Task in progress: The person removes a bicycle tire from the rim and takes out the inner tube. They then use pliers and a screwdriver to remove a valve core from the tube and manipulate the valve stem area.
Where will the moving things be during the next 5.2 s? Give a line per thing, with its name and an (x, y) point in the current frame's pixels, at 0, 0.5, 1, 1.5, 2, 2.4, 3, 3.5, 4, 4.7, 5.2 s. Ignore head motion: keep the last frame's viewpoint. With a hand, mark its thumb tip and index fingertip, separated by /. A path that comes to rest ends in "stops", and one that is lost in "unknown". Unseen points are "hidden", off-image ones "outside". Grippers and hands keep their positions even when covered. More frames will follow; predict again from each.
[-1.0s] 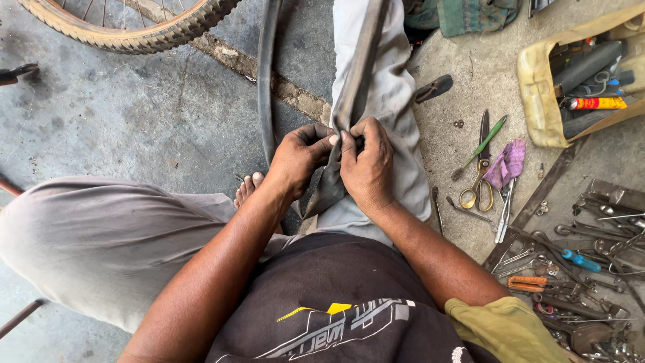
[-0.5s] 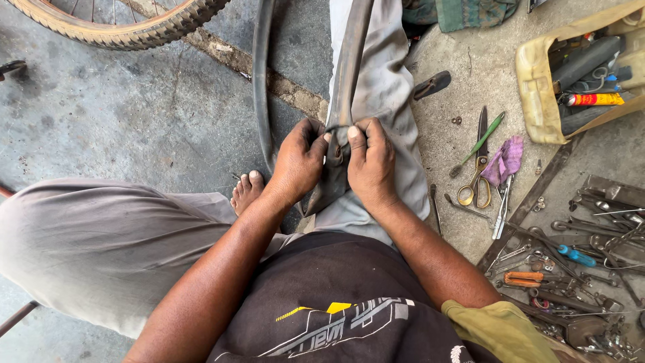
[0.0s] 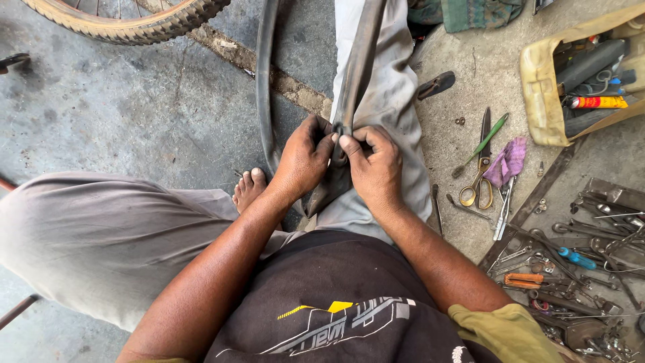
left hand: (332, 136)/(325, 134) (331, 134)/(326, 136) (336, 141)/(330, 138) (336, 141)/(333, 141) (339, 145)/(332, 141) (335, 143)/(325, 141) (337, 152)/(340, 139) (331, 139)/(328, 134) (341, 146)/(341, 134) (331, 140)/(332, 138) (328, 140)/(327, 135)
right hand: (343, 138)/(351, 141) (351, 131)/(353, 139) (345, 131)/(355, 138) (354, 128)/(359, 134) (343, 147)/(349, 143) (350, 138)/(356, 141) (346, 139)/(349, 142) (348, 136)/(359, 139) (347, 133)/(348, 139) (349, 134)/(355, 136) (343, 143)/(351, 138)

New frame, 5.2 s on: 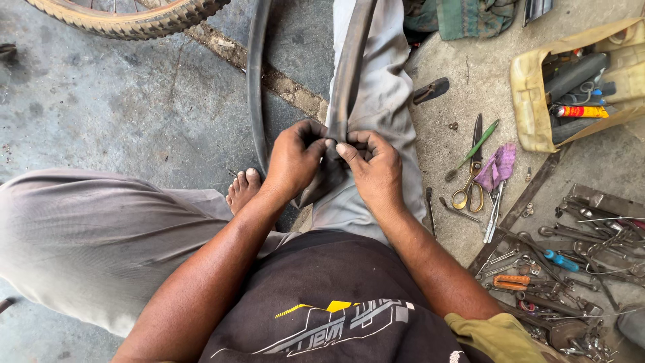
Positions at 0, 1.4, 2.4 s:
left hand: (325, 141)/(324, 136) (333, 146)/(328, 139) (337, 148)/(331, 141)
right hand: (340, 145)/(347, 140) (357, 133)/(364, 137) (352, 143)/(359, 142)

